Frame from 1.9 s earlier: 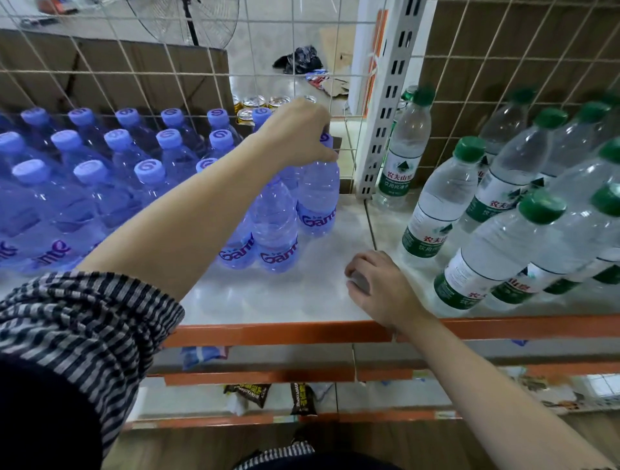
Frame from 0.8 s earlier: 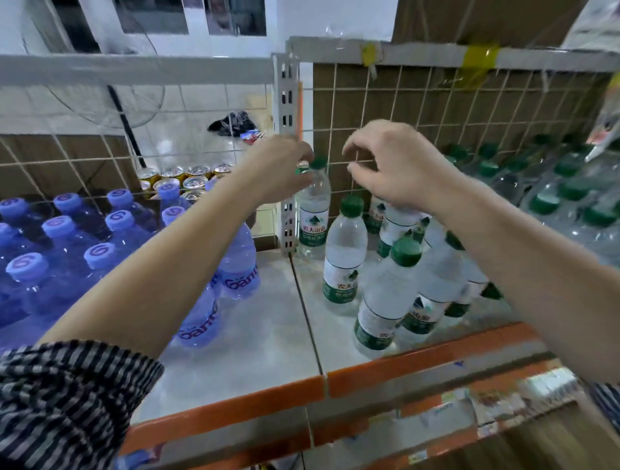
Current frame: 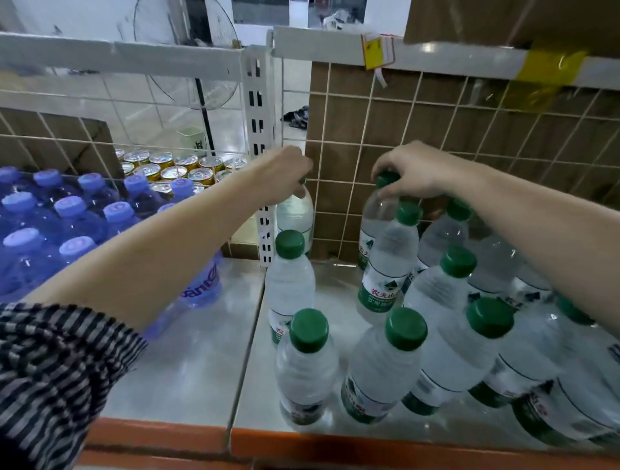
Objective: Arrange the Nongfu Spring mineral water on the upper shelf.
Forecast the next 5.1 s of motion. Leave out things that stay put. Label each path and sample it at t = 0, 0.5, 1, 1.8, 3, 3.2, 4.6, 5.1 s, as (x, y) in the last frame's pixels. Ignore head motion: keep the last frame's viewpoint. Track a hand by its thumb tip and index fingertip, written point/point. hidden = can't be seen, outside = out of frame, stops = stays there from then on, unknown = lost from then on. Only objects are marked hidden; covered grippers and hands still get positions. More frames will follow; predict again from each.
green-capped water bottle: (294, 215) (296, 215) (299, 181) stops
green-capped water bottle: (378, 218) (325, 217) (306, 216) stops
green-capped water bottle: (291, 286) (291, 286) (291, 286) (285, 247) (285, 207) stops
green-capped water bottle: (389, 260) (389, 260) (386, 267) (327, 250) (339, 216) stops
green-capped water bottle: (306, 370) (306, 370) (306, 370) (306, 370) (301, 361) (286, 334) (279, 279) (287, 300)
green-capped water bottle: (383, 366) (383, 366) (383, 366) (383, 366) (379, 364) (368, 344) (326, 277) (326, 283)
left hand: (304, 194)/(298, 180) (309, 194)/(297, 179) (329, 238)/(324, 232) (300, 219)/(286, 203) (331, 362)/(303, 347) (304, 311)/(278, 291) (293, 243)/(291, 207) (438, 211)/(443, 183)
right hand: (376, 197)/(372, 177) (332, 195)/(323, 171) (382, 235)/(391, 222) (326, 220)/(332, 207) (370, 361)/(385, 315) (347, 323)/(358, 286) (324, 246)/(333, 211) (491, 191)/(478, 180)

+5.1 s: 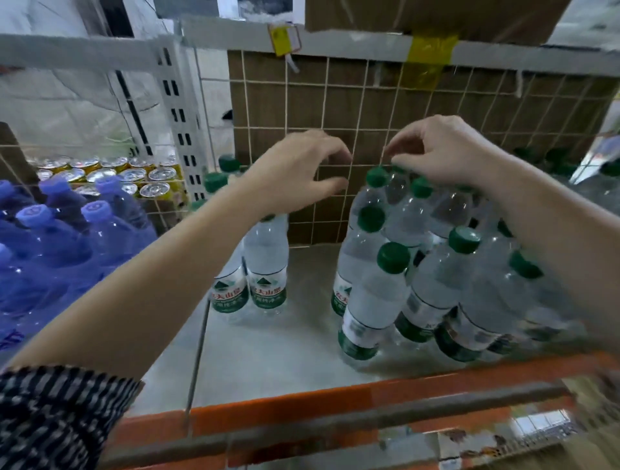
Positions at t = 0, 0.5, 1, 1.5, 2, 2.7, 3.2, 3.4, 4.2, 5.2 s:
green-capped water bottle: (368, 196) (368, 206) (309, 200) (307, 203) (312, 165) stops
green-capped water bottle: (397, 184) (392, 192) (350, 196) (339, 202) (345, 162) stops
green-capped water bottle: (356, 254) (356, 254) (356, 254) (356, 254) (356, 254) (316, 231) (306, 224) (310, 227) (324, 189) (324, 189)
green-capped water bottle: (407, 218) (407, 218) (407, 218) (407, 218) (407, 218) (370, 221) (342, 220) (344, 220) (354, 181) (354, 181)
green-capped water bottle: (375, 302) (375, 302) (375, 302) (375, 302) (375, 302) (375, 302) (375, 302) (375, 302) (340, 276) (317, 257)
green-capped water bottle: (436, 286) (436, 286) (436, 286) (436, 286) (436, 286) (436, 286) (436, 286) (436, 286) (420, 284) (351, 249)
left hand: (348, 177)/(352, 154) (366, 183)/(367, 178) (303, 164)/(302, 161) (303, 164)/(300, 160) (377, 173)/(369, 175) (332, 197)/(314, 191) (319, 191)/(304, 181) (333, 192)/(325, 182) (360, 249)/(359, 229) (340, 218)/(329, 197)
right hand: (391, 156)/(383, 150) (391, 181)/(393, 170) (355, 173)/(340, 156) (331, 183)/(335, 166) (380, 186)/(376, 179) (364, 201)/(360, 188) (337, 194)/(333, 174) (346, 195)/(345, 178) (403, 248)/(409, 237) (361, 222)/(359, 205)

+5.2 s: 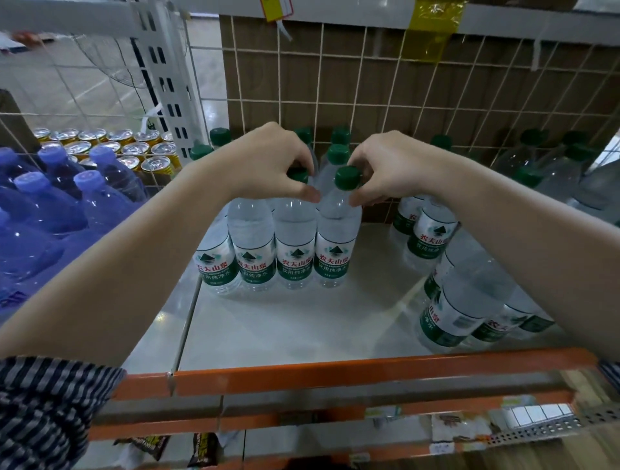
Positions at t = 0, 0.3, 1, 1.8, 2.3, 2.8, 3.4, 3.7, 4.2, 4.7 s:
green-capped water bottle: (295, 233) (342, 184) stops
green-capped water bottle: (338, 228) (334, 241) stops
green-capped water bottle: (408, 215) (408, 215) (416, 183) (373, 181) (381, 141) stops
green-capped water bottle: (432, 228) (432, 228) (465, 193) (407, 181) (413, 139) stops
green-capped water bottle: (448, 264) (448, 264) (448, 264) (448, 264) (448, 264) (514, 214) (391, 197) (386, 199) (425, 229) (425, 229)
green-capped water bottle: hidden (525, 202) (525, 202) (525, 202) (525, 202) (509, 215) (421, 200) (414, 199) (415, 162) (415, 162)
green-capped water bottle: (465, 302) (465, 302) (465, 302) (465, 302) (465, 302) (465, 302) (465, 302) (465, 302) (465, 302) (444, 284)
green-capped water bottle: (506, 315) (506, 315) (506, 315) (506, 315) (506, 315) (506, 315) (506, 315) (506, 315) (506, 315) (498, 276)
left hand: (323, 194)/(316, 173) (381, 154)/(372, 142) (435, 155)/(431, 145) (378, 148)/(380, 136) (513, 166)/(502, 166) (483, 210)/(474, 192) (382, 170)/(393, 153) (389, 169)/(384, 153) (484, 186)/(469, 182) (493, 266)/(466, 242)
right hand: (347, 200)/(348, 182) (429, 143)/(425, 130) (454, 179)/(449, 168) (405, 151)/(400, 138) (486, 173)/(471, 172) (497, 186)/(496, 179) (415, 168)/(412, 159) (414, 171)/(407, 158) (495, 195)/(476, 194) (526, 249)/(522, 234)

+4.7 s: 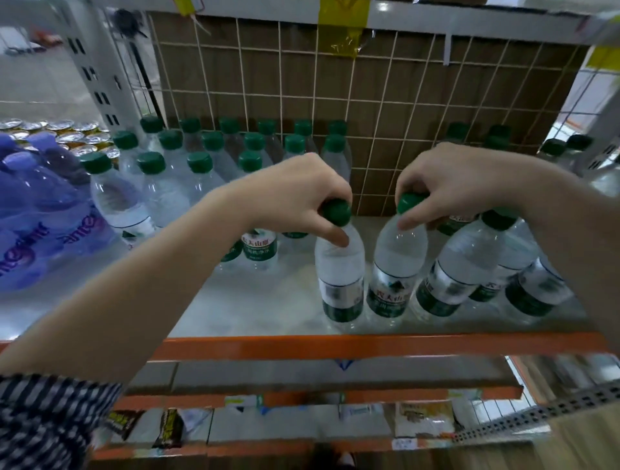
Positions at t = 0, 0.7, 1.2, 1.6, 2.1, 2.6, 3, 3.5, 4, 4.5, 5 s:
green-capped water bottle: (340, 265) (291, 216) (292, 213) (305, 216) (323, 220) (345, 224) stops
green-capped water bottle: (397, 260) (331, 214) (332, 214) (338, 224) stops
green-capped water bottle: (455, 136) (455, 136) (455, 136) (455, 136) (456, 172) (423, 170) (375, 168) (375, 171) (377, 130) stops
green-capped water bottle: (461, 175) (461, 175) (461, 175) (461, 175) (503, 177) (476, 173) (411, 167) (410, 166) (428, 135) stops
green-capped water bottle: (462, 266) (462, 266) (462, 266) (462, 266) (462, 266) (462, 266) (462, 266) (462, 266) (462, 266) (444, 242) (376, 191)
green-capped water bottle: (504, 262) (504, 262) (504, 262) (504, 262) (504, 262) (504, 262) (504, 262) (504, 262) (504, 262) (486, 241) (408, 197)
left hand: (355, 242)/(343, 221) (312, 184)/(302, 166) (305, 185)/(302, 163) (412, 144)/(410, 121) (469, 139)/(468, 132) (426, 144)/(420, 127) (379, 142)/(377, 126) (381, 142)/(371, 128) (519, 158)/(506, 165) (482, 211)/(457, 202) (388, 165)/(396, 151)
right hand: (396, 229)/(400, 215) (325, 182)/(334, 171) (328, 184)/(335, 172) (459, 126)/(459, 119) (498, 152)/(485, 132) (465, 156)/(452, 140) (411, 148)/(396, 128) (419, 145)/(410, 126) (567, 174)/(524, 177) (505, 204)/(499, 192) (415, 162)/(412, 149)

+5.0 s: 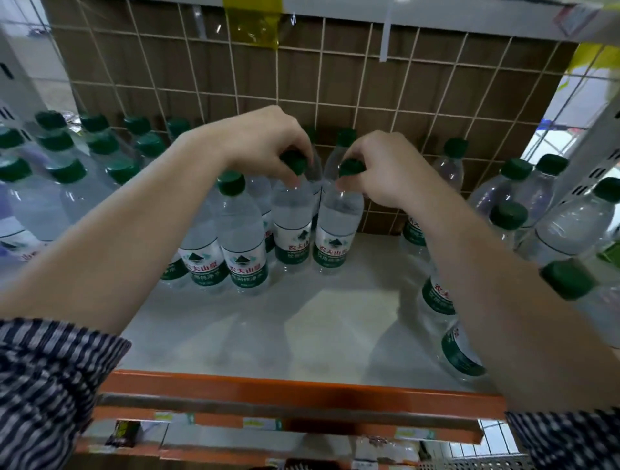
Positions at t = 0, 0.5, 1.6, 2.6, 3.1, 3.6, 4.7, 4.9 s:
green-capped water bottle: (293, 211) (290, 208) (303, 188) (303, 188) (303, 188) hidden hidden hidden
green-capped water bottle: (338, 218) (331, 209) (340, 177) (340, 177) (340, 177) hidden hidden hidden
green-capped water bottle: (443, 289) (443, 289) (466, 265) (283, 242) (282, 238) (305, 256) stops
green-capped water bottle: (465, 349) (465, 349) (508, 321) (331, 239) (330, 237) (338, 246) stops
green-capped water bottle: (446, 174) (446, 174) (446, 174) (446, 174) (446, 174) (446, 174) (384, 191) (384, 189)
green-capped water bottle: (496, 189) (496, 189) (496, 189) (496, 189) (496, 189) (496, 189) (414, 195) (414, 195)
left hand: (301, 182)/(316, 165) (302, 181)/(314, 157) (521, 238)/(526, 205) (301, 208)/(295, 174) (304, 213)/(291, 180) (440, 145)/(427, 132) (398, 167)/(390, 145) (398, 167)/(386, 143)
right hand: (334, 181)/(337, 163) (322, 194)/(332, 152) (531, 308)/(528, 262) (315, 231)/(331, 184) (314, 236)/(339, 179) (472, 190)/(472, 170) (416, 166)/(422, 146) (419, 173)/(426, 151)

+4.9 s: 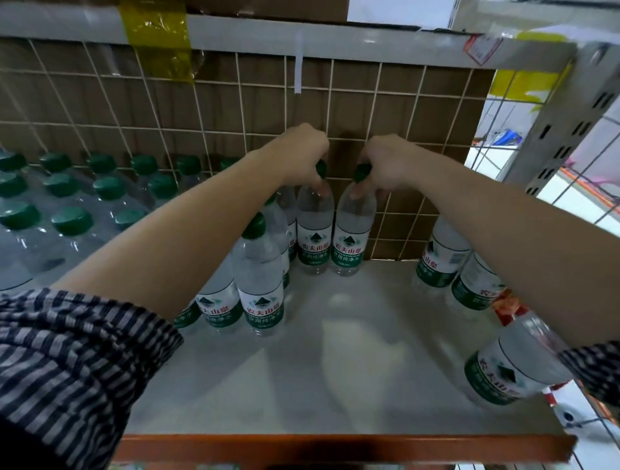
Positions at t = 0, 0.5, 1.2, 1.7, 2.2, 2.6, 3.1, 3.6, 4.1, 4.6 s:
green-capped water bottle: (315, 218) (316, 171) stops
green-capped water bottle: (354, 221) (363, 178) stops
green-capped water bottle: (444, 254) (444, 254) (431, 246) (309, 254) (297, 255) (298, 254) (322, 265) stops
green-capped water bottle: (479, 283) (479, 283) (505, 264) (357, 250) (344, 246) (347, 247) (351, 243) stops
green-capped water bottle: (513, 360) (513, 360) (513, 360) (513, 360) (513, 360) (513, 360) (513, 360) (513, 360) (500, 338) (310, 287)
left hand: (330, 195)/(318, 170) (413, 141)/(385, 129) (430, 218)/(425, 192) (323, 218)/(314, 193) (321, 226)/(320, 188) (322, 224)/(313, 189) (344, 215)/(331, 180) (394, 350)/(387, 324) (348, 376)/(340, 357) (238, 373)/(234, 352)
right hand: (351, 200)/(362, 177) (441, 177)/(441, 152) (497, 232)/(507, 218) (357, 213)/(360, 196) (339, 228)/(347, 190) (340, 228)/(351, 187) (408, 235)/(403, 213) (523, 347)/(590, 271) (452, 374)/(486, 326) (306, 343)/(323, 300)

